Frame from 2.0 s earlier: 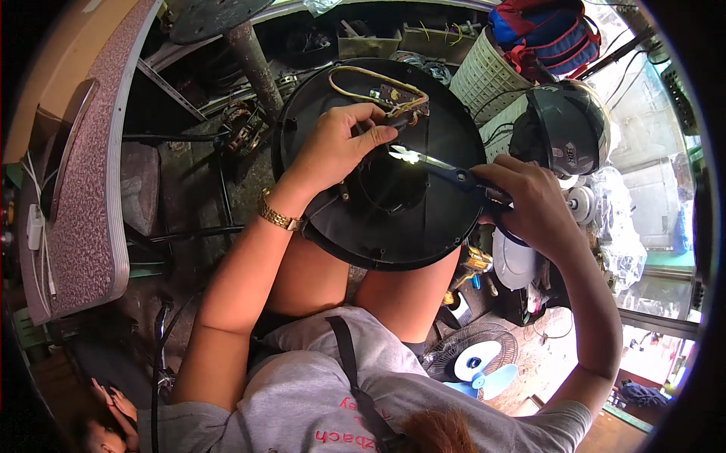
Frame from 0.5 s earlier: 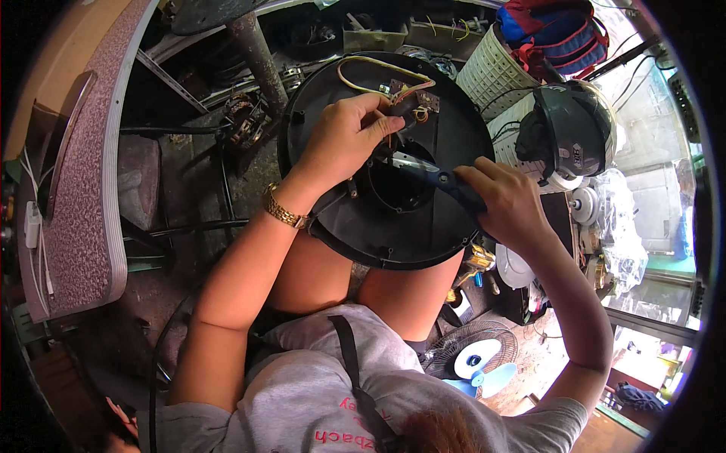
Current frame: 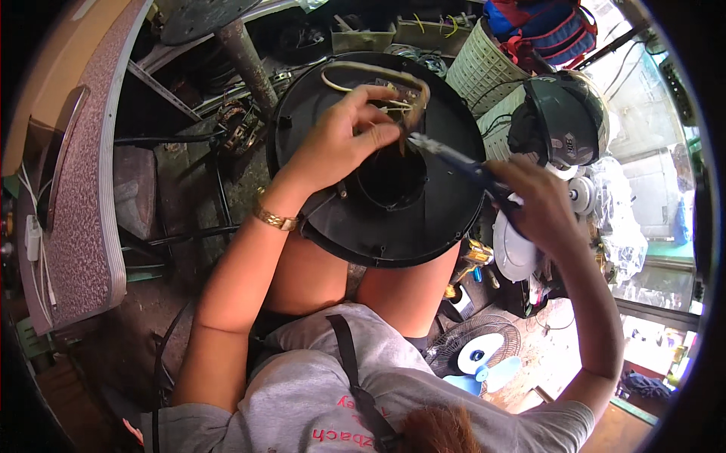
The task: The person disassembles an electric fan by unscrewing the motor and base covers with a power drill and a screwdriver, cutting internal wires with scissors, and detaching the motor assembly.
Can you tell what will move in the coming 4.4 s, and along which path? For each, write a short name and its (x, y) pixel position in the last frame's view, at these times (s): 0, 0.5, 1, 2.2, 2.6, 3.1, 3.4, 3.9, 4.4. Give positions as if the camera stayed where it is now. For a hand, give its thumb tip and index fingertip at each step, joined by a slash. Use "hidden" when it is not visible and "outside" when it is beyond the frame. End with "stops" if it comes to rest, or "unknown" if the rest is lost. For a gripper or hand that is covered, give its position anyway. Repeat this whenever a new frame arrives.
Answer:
black fan stand with round base and motor: (380, 164) (402, 183) (453, 181) (407, 123) (432, 145) (429, 163) (429, 164) (432, 163) (436, 164)
blue-handled scissors: (471, 170) (496, 226) hidden (477, 220) stops
yellow and black cordless drill: (474, 257) (474, 257) (474, 257) (474, 257) (474, 257) (470, 268) (475, 275) (474, 300) (403, 176)
left hand: (391, 126)/(393, 115) (335, 111)/(341, 74) (332, 127)/(326, 119) (327, 169)/(314, 166) (336, 172)/(315, 158) (336, 179)/(323, 155) (336, 182)/(325, 155) (343, 180)/(327, 154) (337, 184)/(331, 169)
right hand: (508, 203)/(497, 169) (496, 229)/(506, 214) (427, 218)/(437, 171) (429, 151)/(420, 95) (465, 189)/(472, 157) (455, 280)/(483, 277) (466, 277)/(494, 274) (459, 318)/(466, 314) (395, 197)/(395, 200)

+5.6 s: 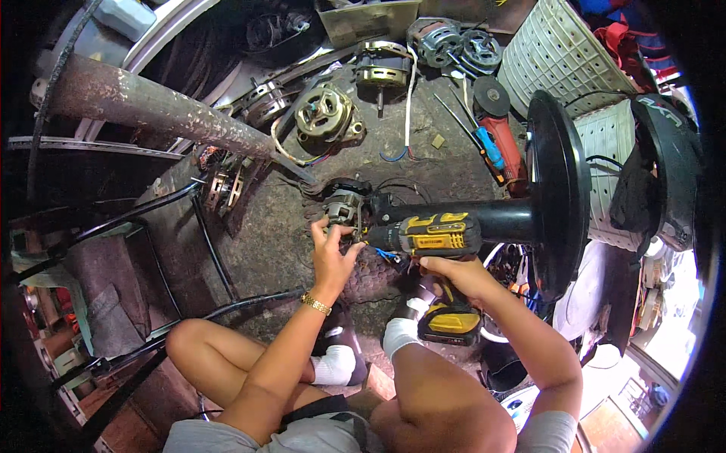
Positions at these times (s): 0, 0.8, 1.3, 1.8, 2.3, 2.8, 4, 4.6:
black fan stand with round base and motor: (505, 220) (493, 215) (472, 210) (474, 204) (490, 212) stops
yellow and black cordless drill: (438, 240) (437, 243) (432, 256) (384, 301) (391, 306) stops
black cup-shaped motor cover: (501, 365) (501, 365) (501, 365) (501, 365) (501, 365) (498, 365) (369, 131) (395, 114)
round grey plastic lid: (583, 289) (583, 289) (583, 289) (583, 289) (583, 289) (583, 289) (626, 305) (578, 322)
left hand: (359, 246)/(346, 230) (351, 241)/(345, 226) (351, 243)/(352, 235) (363, 236)/(357, 233) (428, 298)/(444, 297) (391, 254)/(401, 238) (340, 139)/(340, 119) (383, 115)/(369, 108)
right hand: (421, 261)/(418, 256) (424, 262)/(420, 268) (418, 280)/(416, 264) (393, 316)/(395, 279) (509, 331)/(497, 330) (511, 374)/(529, 358) (615, 354)/(627, 342) (563, 365)/(562, 356)

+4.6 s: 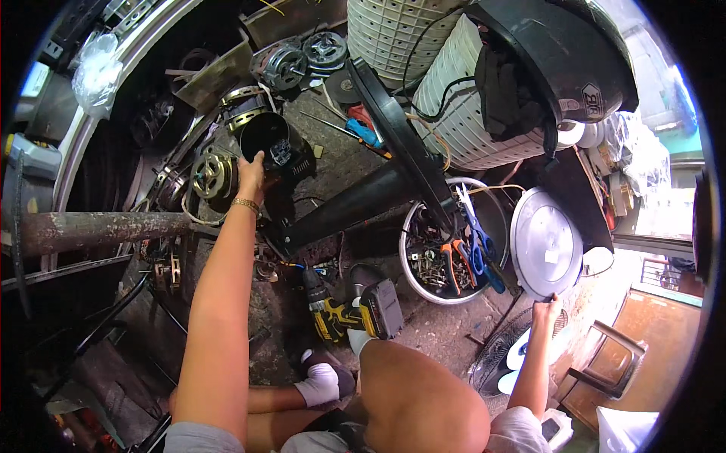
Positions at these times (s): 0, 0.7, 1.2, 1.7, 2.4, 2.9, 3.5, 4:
black fan stand with round base and motor: (374, 195) (374, 195) (353, 182) (304, 146) (404, 207) (382, 195) (405, 242) (405, 226)
round grey plastic lid: (546, 245) (532, 238) stops
left hand: (263, 152)/(252, 151) (292, 227)/(270, 197) (331, 248)/(323, 197) (321, 228)/(304, 165) (348, 251)/(359, 190) (269, 251)/(266, 239) (276, 223)/(279, 218) (275, 217)/(279, 214)
right hand: (557, 290)/(552, 282) (550, 265)/(559, 253) (505, 215)/(497, 190) (453, 225)/(459, 197) (363, 240)/(371, 214) (361, 205)/(365, 201) (397, 261)/(399, 237) (393, 250)/(404, 228)

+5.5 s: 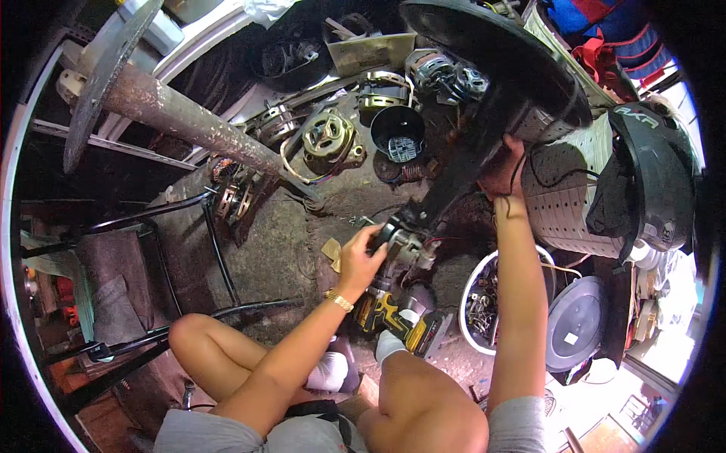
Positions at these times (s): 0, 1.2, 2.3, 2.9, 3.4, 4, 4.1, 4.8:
black fan stand with round base and motor: (482, 130) (469, 126) (469, 131) (464, 128) (467, 127) (466, 127) (471, 130) (467, 134)
yellow and black cordless drill: (383, 314) (382, 313) (448, 282) (446, 281) (452, 281) (450, 275) (454, 276) (492, 294)
left hand: (385, 246)/(380, 228) (380, 218)/(385, 198) (413, 234)/(404, 196) (410, 238)/(403, 196) (409, 240)/(405, 197) (408, 240)/(400, 202) stops
right hand: (509, 137)/(475, 117) (399, 333)/(399, 288) (429, 297)/(441, 276) (426, 298)/(438, 278) (426, 296)/(434, 284) (428, 282)/(426, 278) (429, 284)/(427, 277) (502, 315)/(496, 283)

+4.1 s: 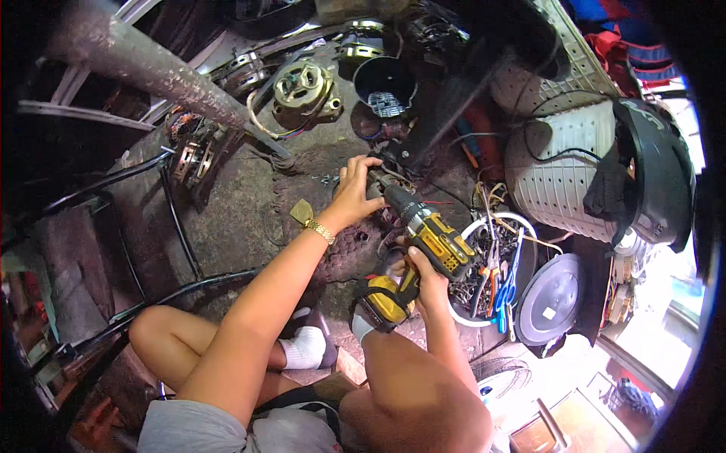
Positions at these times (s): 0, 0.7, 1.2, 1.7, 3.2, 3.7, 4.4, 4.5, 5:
yellow and black cordless drill: (433, 242) (472, 262) (472, 257) (483, 274) (474, 267) stops
long blue-handled screwdriver: (500, 319) (500, 319) (492, 310) (570, 354) (474, 315) (489, 305) (481, 311) (475, 308) (494, 312)
left hand: (387, 203)/(378, 160) (382, 202)/(376, 162) (476, 280)/(496, 264) (472, 293)/(496, 279) (394, 203)/(368, 148) (393, 205)/(374, 153) (383, 212)/(375, 150) stops
right hand: (408, 251)/(405, 242) (481, 284)/(477, 251) (488, 323)/(501, 309) (563, 365)/(571, 353) (487, 351)/(490, 324) (511, 327)/(506, 309) (505, 332)/(488, 316) (502, 333)/(487, 318) (503, 339)/(504, 305)

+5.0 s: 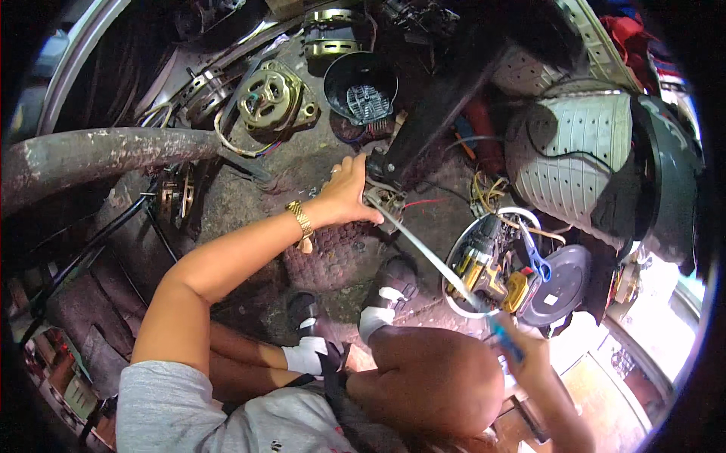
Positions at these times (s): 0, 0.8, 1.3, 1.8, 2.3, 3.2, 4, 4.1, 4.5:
long blue-handled screwdriver: (492, 323) (502, 312) (503, 316) (500, 310) (498, 314) (497, 326) (448, 345) (447, 345) (442, 343)
left hand: (376, 221)/(363, 153) (357, 199)/(369, 186) (361, 199)/(366, 189) (367, 202)/(371, 189) (363, 201)/(372, 187) (361, 203)/(364, 196) (335, 216)/(319, 190) (351, 223)/(327, 186) (367, 223)/(334, 182)
right hand: (501, 348)/(502, 316) (500, 306)/(497, 307) (469, 293)/(475, 292) (467, 273)/(474, 278) (457, 282)/(469, 283) (498, 373)/(500, 312) (458, 382)/(461, 356) (456, 380)/(460, 355) (450, 376)/(455, 352)

